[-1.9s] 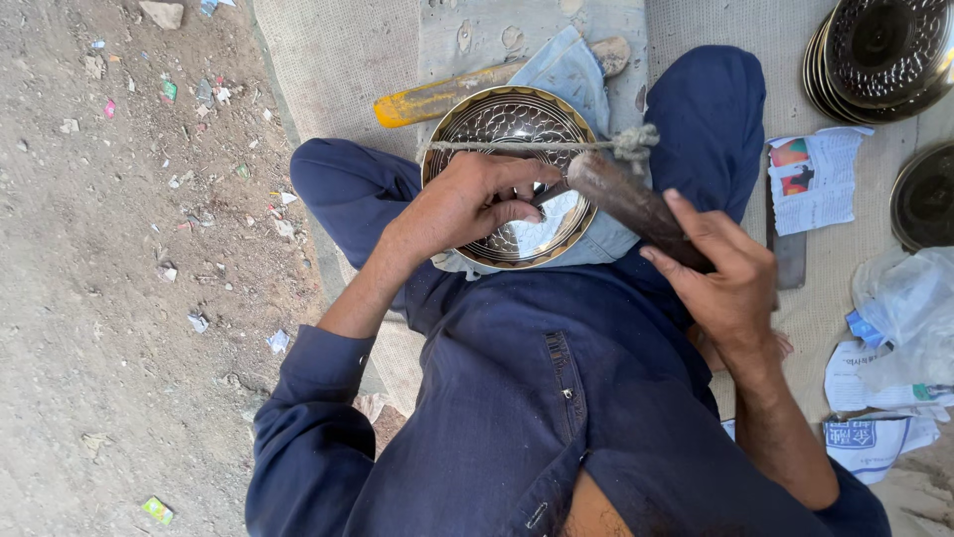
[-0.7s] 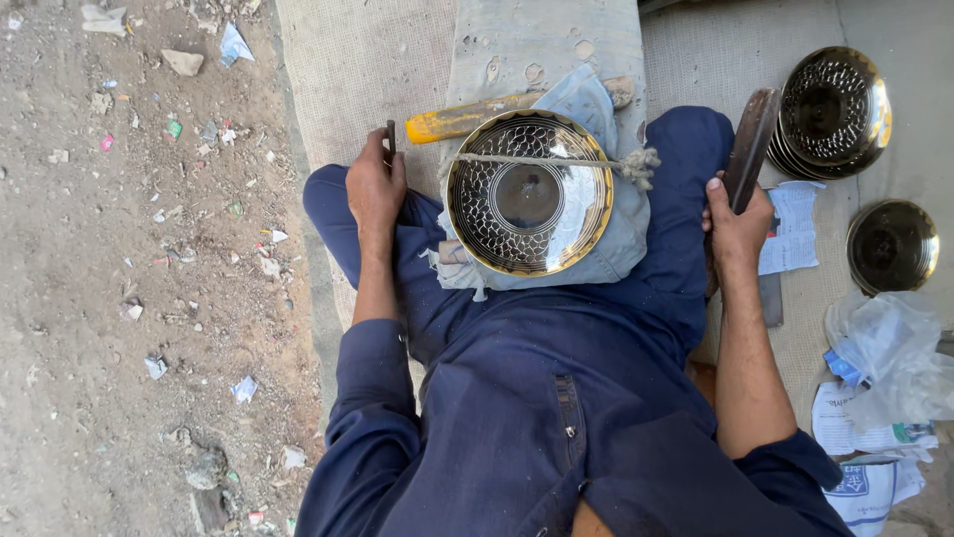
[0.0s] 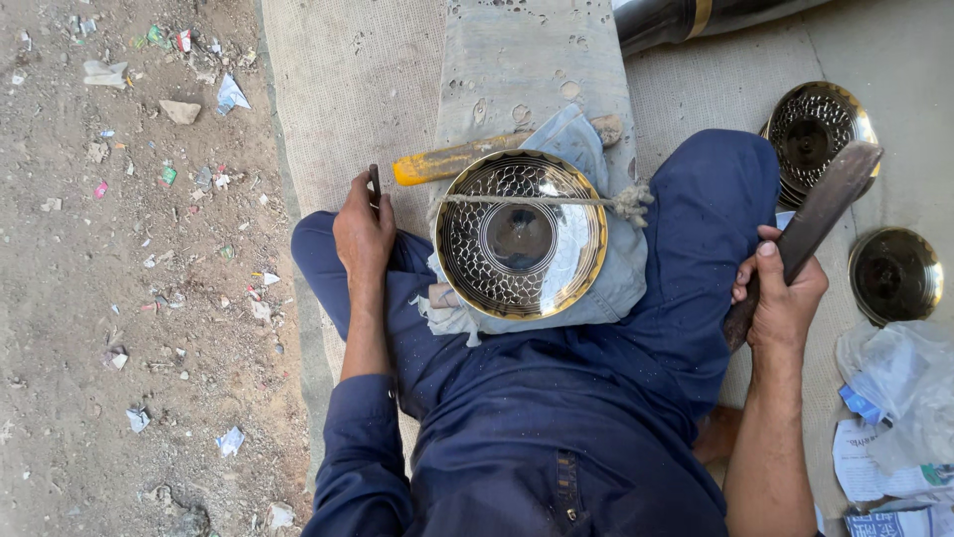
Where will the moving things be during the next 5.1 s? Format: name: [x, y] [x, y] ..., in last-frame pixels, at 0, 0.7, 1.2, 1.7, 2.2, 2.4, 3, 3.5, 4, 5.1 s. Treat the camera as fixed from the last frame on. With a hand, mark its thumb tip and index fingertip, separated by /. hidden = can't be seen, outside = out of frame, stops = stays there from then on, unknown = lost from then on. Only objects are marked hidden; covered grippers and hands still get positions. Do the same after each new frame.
engraved black and brass dish: [520, 236] [520, 236] [520, 236] [518, 264] [519, 270] [534, 302] [774, 289] [870, 201] [835, 155] [835, 155]
black and brass dish with petal outline: [896, 276] [896, 276] [896, 276] [896, 276] [896, 276] [896, 276] [896, 276] [896, 276] [896, 276] [888, 302]
dark wooden striking stick: [797, 243] [726, 282] [734, 294] stops
small metal chisel: [374, 185] [400, 203] [383, 250] [388, 236] [400, 237] [403, 235] hidden hidden hidden [412, 236]
left hand: [395, 160]/[372, 123] [421, 176]/[402, 140] [387, 203]/[375, 174] [405, 188]/[393, 181] [420, 190]/[401, 188] [420, 200]/[408, 186] [436, 206]/[425, 188] [454, 197]/[439, 191] [449, 191]/[439, 183] [424, 216]/[411, 205]
right hand: [762, 203]/[755, 195] [715, 243]/[728, 219] [628, 320]/[680, 265] [531, 356]/[553, 295] [541, 338]/[553, 297] [556, 372]/[577, 322] [843, 359]/[825, 338] [853, 205]/[895, 207] [864, 243]/[930, 246] [888, 286]/[889, 290]

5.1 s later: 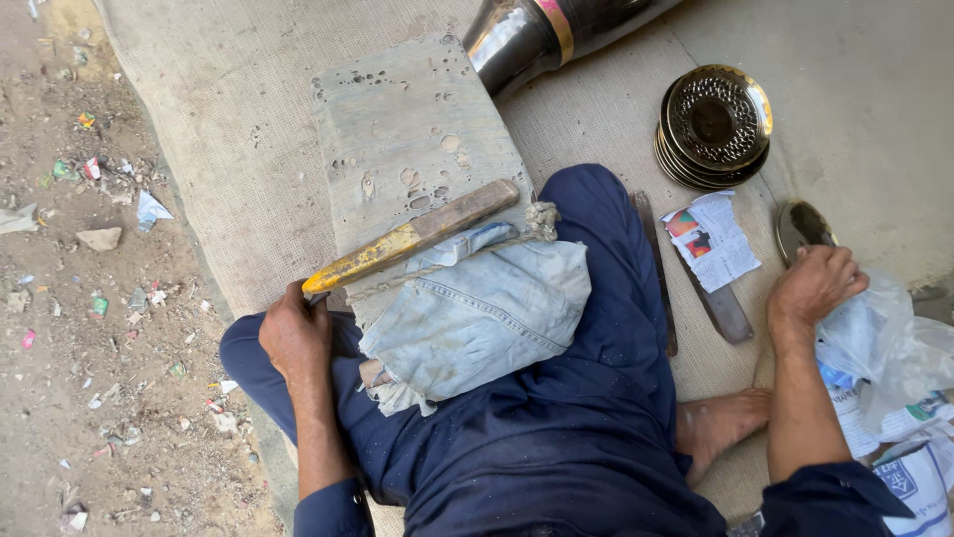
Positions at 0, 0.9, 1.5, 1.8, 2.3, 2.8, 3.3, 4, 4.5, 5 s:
black and brass dish with petal outline: [806, 239] [720, 280] [665, 298] [669, 290] [519, 352] [465, 325] [461, 327] [455, 330] [455, 332] [453, 317]
small metal chisel: [316, 297] [284, 307] [378, 303] [423, 301] [413, 299] [401, 297] [416, 325] [414, 197] [423, 205] hidden
knotted rope: [453, 261] [453, 261] [453, 261] [458, 257] [476, 254] [458, 267] [459, 279] [457, 272] [459, 278] [448, 260]
light blue denim cloth: [474, 313] [474, 313] [474, 313] [474, 313] [474, 313] [474, 313] [474, 313] [465, 223] [470, 235] [440, 219]
left hand: [324, 273]/[307, 266] [288, 256]/[273, 255] [372, 338]/[379, 291] [414, 296]/[406, 267] [426, 287]/[405, 280] [418, 317]/[397, 293] [426, 340]/[411, 305] [442, 206]/[426, 192] [485, 232]/[452, 179] [440, 179]/[426, 198]
right hand: [801, 224]/[804, 227] [783, 297]/[769, 304] [629, 290]/[672, 243] [700, 271]/[686, 273] [576, 308]/[548, 298] [525, 289]/[513, 266] [470, 287]/[502, 281] [502, 268]/[503, 283] [507, 276]/[506, 280] [505, 257]/[506, 264]

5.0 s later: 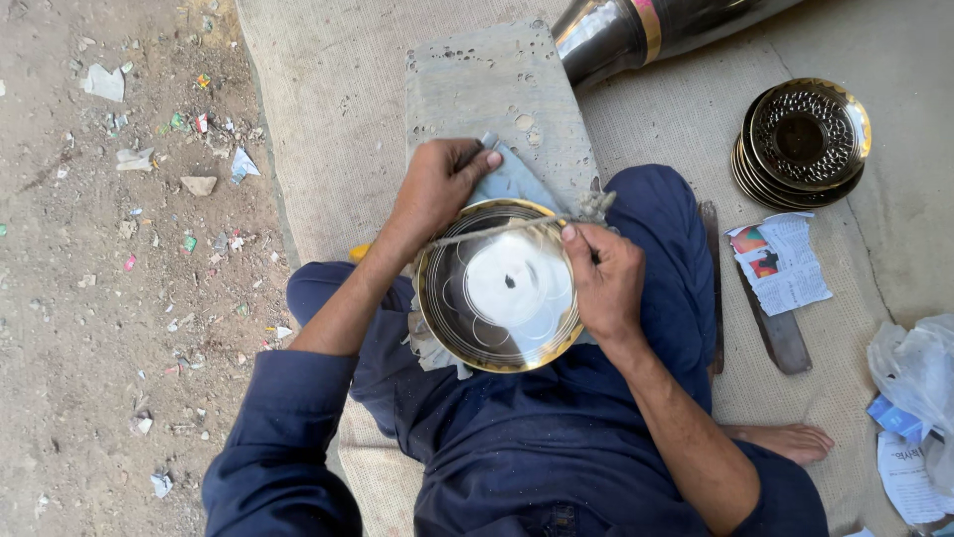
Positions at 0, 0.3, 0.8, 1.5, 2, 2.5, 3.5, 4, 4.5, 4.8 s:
black and brass dish with petal outline: [502, 283] [505, 293] [501, 283] [505, 289] [499, 256] stops
dark wooden striking stick: [715, 286] [715, 286] [715, 286] [715, 286] [715, 286] [715, 286] [741, 270] [786, 203] [630, 152] [605, 151]
small metal chisel: hidden hidden hidden [431, 263] [413, 230] [377, 246] [292, 282] [430, 262] [441, 266] [439, 277]
yellow-tipped wooden stick: [362, 252] [362, 252] [414, 253] [380, 258] [390, 235] [400, 211] [391, 200] stops
knotted rope: [507, 228] [508, 238] [508, 226] [518, 246] [506, 212] [506, 226] stops
light blue denim cloth: [510, 179] [585, 260] stops
left hand: [514, 145]/[498, 164] [438, 211]/[424, 197] [404, 195]/[395, 208] [461, 247]/[436, 241] [446, 200]/[434, 208] [399, 193]/[397, 213] [322, 279]/[315, 268] [456, 273]/[442, 256] [470, 259]/[436, 235] [471, 261]/[433, 237]
right hand: [564, 228]/[562, 237] [562, 235]/[562, 240] [559, 222]/[569, 222] [572, 210]/[590, 237] [535, 179]/[568, 197] [570, 173]/[581, 190] [728, 256]/[751, 256] [718, 204]/[744, 176] [597, 203]/[577, 111] [554, 201]/[482, 134]

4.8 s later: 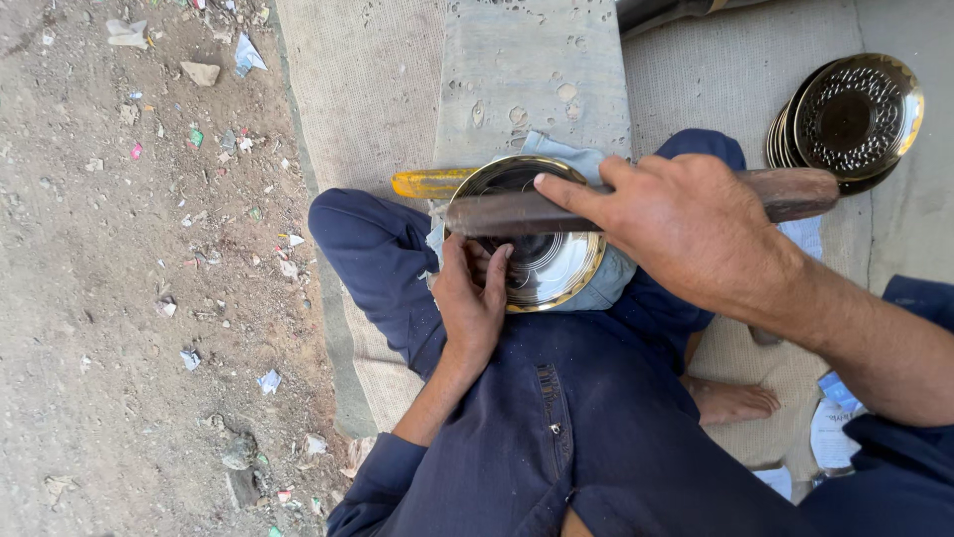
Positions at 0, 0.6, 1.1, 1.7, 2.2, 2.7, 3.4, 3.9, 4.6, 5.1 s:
dark wooden striking stick: [644, 204] [681, 278] [663, 323] [675, 237] [668, 219] [635, 181] [644, 170] [671, 192] [695, 286] [682, 339]
small metal chisel: [474, 260] [541, 238] [560, 263] [491, 252] [495, 250] [491, 241] [486, 246] [487, 248] [556, 240] [569, 278]
left hand: [503, 248]/[472, 223] [537, 264]/[555, 223] [545, 278]/[574, 250] [526, 249]/[508, 216] [525, 253]/[515, 210] [510, 247]/[489, 213] [510, 250]/[482, 225] [516, 247]/[487, 220] [549, 267]/[566, 224] [552, 293]/[589, 273]
right hand: [590, 226]/[536, 164] [644, 292]/[660, 226] [644, 325]/[684, 282] [636, 259]/[620, 189] [622, 240]/[601, 170] [596, 221]/[560, 148] [590, 212]/[547, 145] [600, 228]/[559, 163] [662, 304]/[688, 239] [642, 341]/[677, 298]

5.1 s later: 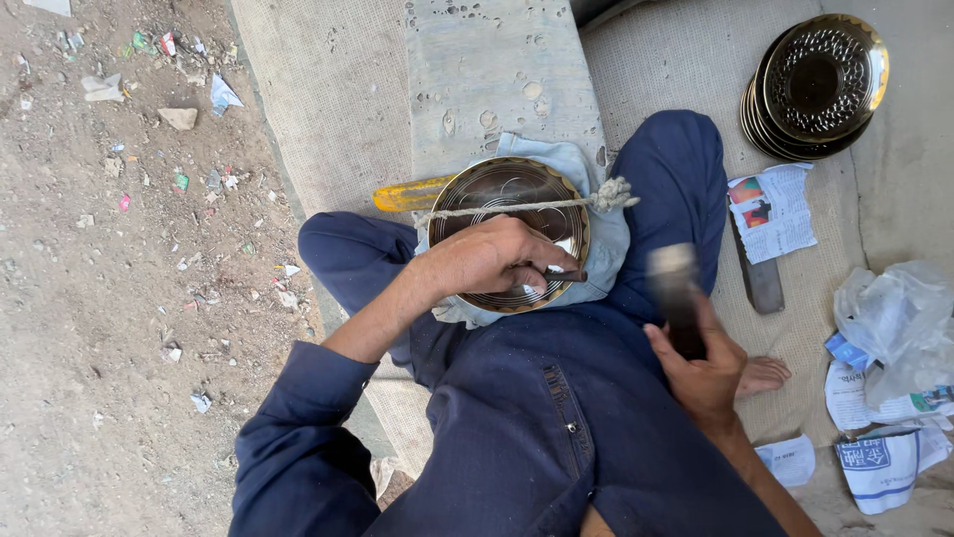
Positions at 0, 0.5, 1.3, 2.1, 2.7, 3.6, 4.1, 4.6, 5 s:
dark wooden striking stick: [686, 321] [660, 294] [667, 264] [663, 321] [657, 296] [626, 177] [638, 167] [660, 203] [677, 242]
small metal chisel: [562, 274] [549, 256] [527, 240] [550, 286] [540, 254] [468, 237] [467, 243] [471, 252] [526, 242]
left hand: [547, 291]/[581, 266] [542, 275]/[568, 243] [527, 263]/[534, 222] [532, 302]/[567, 283] [529, 274]/[556, 241] [489, 251]/[465, 220] [494, 253]/[464, 224] [500, 249]/[479, 220] [523, 266]/[536, 219]
right hand: [645, 328]/[674, 280] [643, 306]/[673, 254] [633, 281]/[655, 217] [638, 328]/[674, 280] [631, 310]/[657, 258] [582, 217]/[545, 146] [595, 214]/[555, 144] [612, 249]/[574, 180] [640, 256]/[662, 186]

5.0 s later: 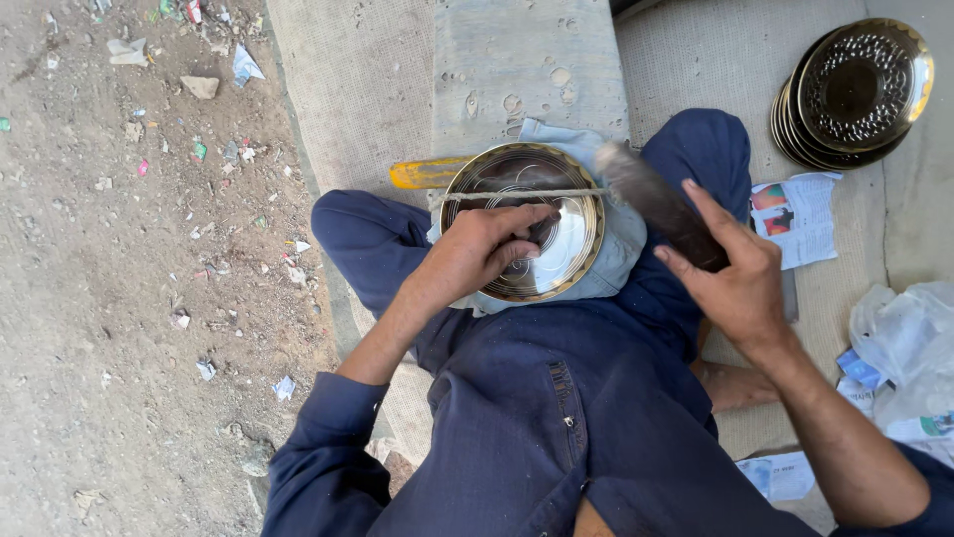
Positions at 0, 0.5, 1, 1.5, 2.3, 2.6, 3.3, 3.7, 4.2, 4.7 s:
dark wooden striking stick: [693, 239] [687, 219] [643, 165] [657, 153] [686, 219] [710, 270] [699, 334] [693, 289] [656, 181] [646, 141]
small metal chisel: [540, 228] [531, 228] [478, 232] [490, 232] [528, 215] [559, 224] [570, 274] [516, 205] [497, 224] [496, 226]
left hand: [535, 252]/[551, 206] [534, 251]/[538, 208] [503, 241]/[475, 212] [512, 243]/[483, 212] [538, 246]/[533, 201] [552, 255]/[568, 211] [550, 289]/[587, 267] [532, 225]/[518, 185] [519, 239]/[492, 212] [522, 243]/[495, 213]
right hand: [654, 250]/[683, 180] [644, 248]/[666, 175] [590, 201]/[541, 136] [604, 196]/[564, 121] [645, 253]/[641, 176] [667, 284]/[691, 214] [653, 331]/[687, 285] [664, 298]/[702, 247] [624, 210]/[611, 136] [608, 189]/[579, 96]

